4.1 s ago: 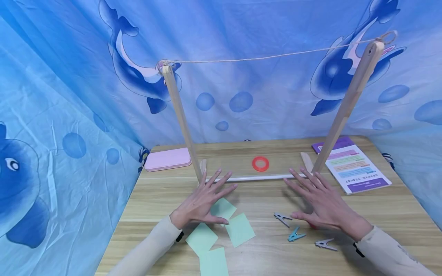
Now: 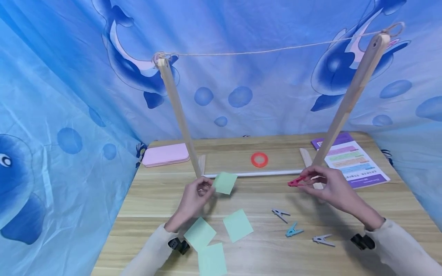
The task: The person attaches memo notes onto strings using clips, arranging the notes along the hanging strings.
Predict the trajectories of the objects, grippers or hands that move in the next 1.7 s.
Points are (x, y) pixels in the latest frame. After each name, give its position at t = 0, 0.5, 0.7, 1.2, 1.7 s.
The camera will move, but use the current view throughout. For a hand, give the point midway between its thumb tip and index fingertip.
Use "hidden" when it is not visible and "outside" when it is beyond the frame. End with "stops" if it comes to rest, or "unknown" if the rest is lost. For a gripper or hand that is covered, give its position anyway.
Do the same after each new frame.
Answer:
light green memo note: (224, 183) (224, 165) (225, 159) (219, 131) (213, 104)
red clothespin: (298, 182) (287, 163) (281, 150) (258, 102) (236, 54)
left hand: (209, 188) (209, 171) (209, 163) (206, 141) (200, 115)
right hand: (298, 184) (286, 163) (280, 149) (260, 100) (234, 46)

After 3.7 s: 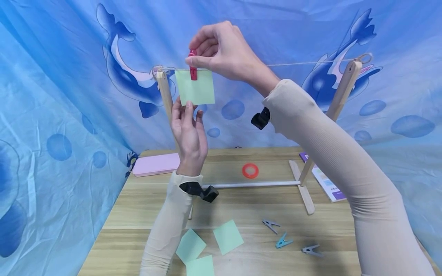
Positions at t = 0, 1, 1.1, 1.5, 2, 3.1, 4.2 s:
light green memo note: (195, 87) (196, 99) stops
red clothespin: (193, 66) (197, 79) stops
left hand: (182, 96) (192, 106) (194, 110) (208, 131) (218, 164) (225, 217) (224, 233)
right hand: (184, 55) (217, 45) (226, 47) (257, 77) (278, 123) (289, 202) (281, 234)

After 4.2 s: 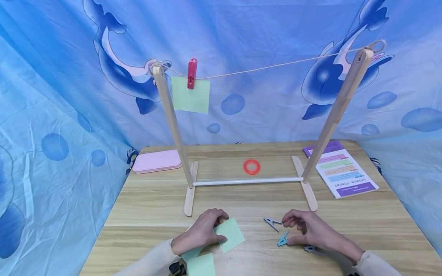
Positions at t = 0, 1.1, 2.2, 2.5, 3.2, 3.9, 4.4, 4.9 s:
light green memo note: (229, 235) (230, 229) (235, 204) (232, 195) (230, 171) (226, 152) (229, 139) (230, 122)
turquoise clothespin: (283, 241) (283, 232) (291, 205) (289, 194) (280, 172) (268, 153) (258, 139) (249, 113)
left hand: (224, 233) (219, 224) (219, 209) (216, 198) (213, 177) (211, 161) (214, 149) (217, 134)
right hand: (283, 234) (283, 233) (288, 201) (288, 195) (279, 172) (269, 152) (259, 135) (249, 104)

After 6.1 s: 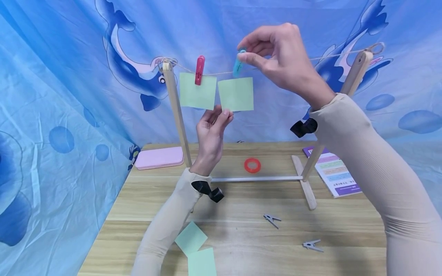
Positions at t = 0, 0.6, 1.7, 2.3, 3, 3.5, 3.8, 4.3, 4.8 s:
turquoise clothespin: (239, 64) (237, 70) (235, 75) stops
left hand: (221, 110) (220, 106) (219, 109) (222, 123) (218, 157) (217, 179) (215, 190) (202, 206) (191, 223)
right hand: (237, 51) (233, 59) (238, 57) (271, 65) (290, 122) (284, 165) (282, 183) (277, 201) (273, 211)

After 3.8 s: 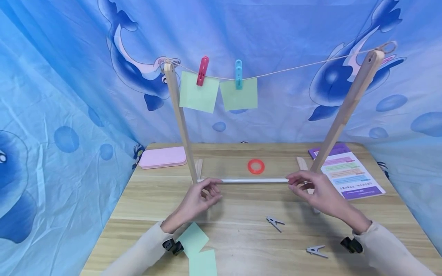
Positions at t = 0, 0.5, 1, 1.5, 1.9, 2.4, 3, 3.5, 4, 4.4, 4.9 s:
left hand: (218, 192) (205, 208) (193, 224) (192, 230) (193, 231) (191, 235) (193, 234) (194, 233) (195, 233) (192, 235) (193, 230)
right hand: (286, 186) (281, 204) (276, 215) (273, 221) (273, 225) (274, 226) (274, 226) (273, 225) (273, 225) (274, 225) (279, 225)

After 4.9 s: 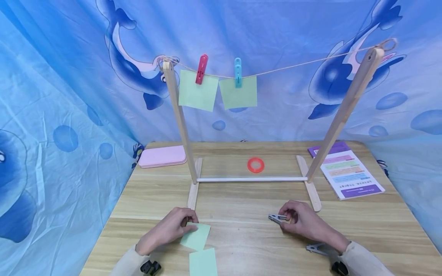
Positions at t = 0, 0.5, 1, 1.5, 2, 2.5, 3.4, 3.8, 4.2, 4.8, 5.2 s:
light green memo note: (195, 236) (206, 221) (219, 208) (228, 194) (236, 180) (247, 171) (260, 146) (267, 133) (274, 116) (276, 98) (275, 91)
gray clothespin: (278, 219) (281, 211) (285, 198) (287, 190) (287, 174) (289, 155) (287, 110) (285, 89) (286, 65) (281, 62) (278, 67)
left hand: (193, 229) (195, 218) (204, 208) (213, 197) (221, 184) (230, 175) (245, 153) (251, 140) (258, 126) (260, 111) (260, 104)
right hand: (278, 224) (280, 215) (286, 200) (286, 190) (286, 174) (288, 153) (290, 104) (289, 79) (292, 52) (283, 50) (278, 55)

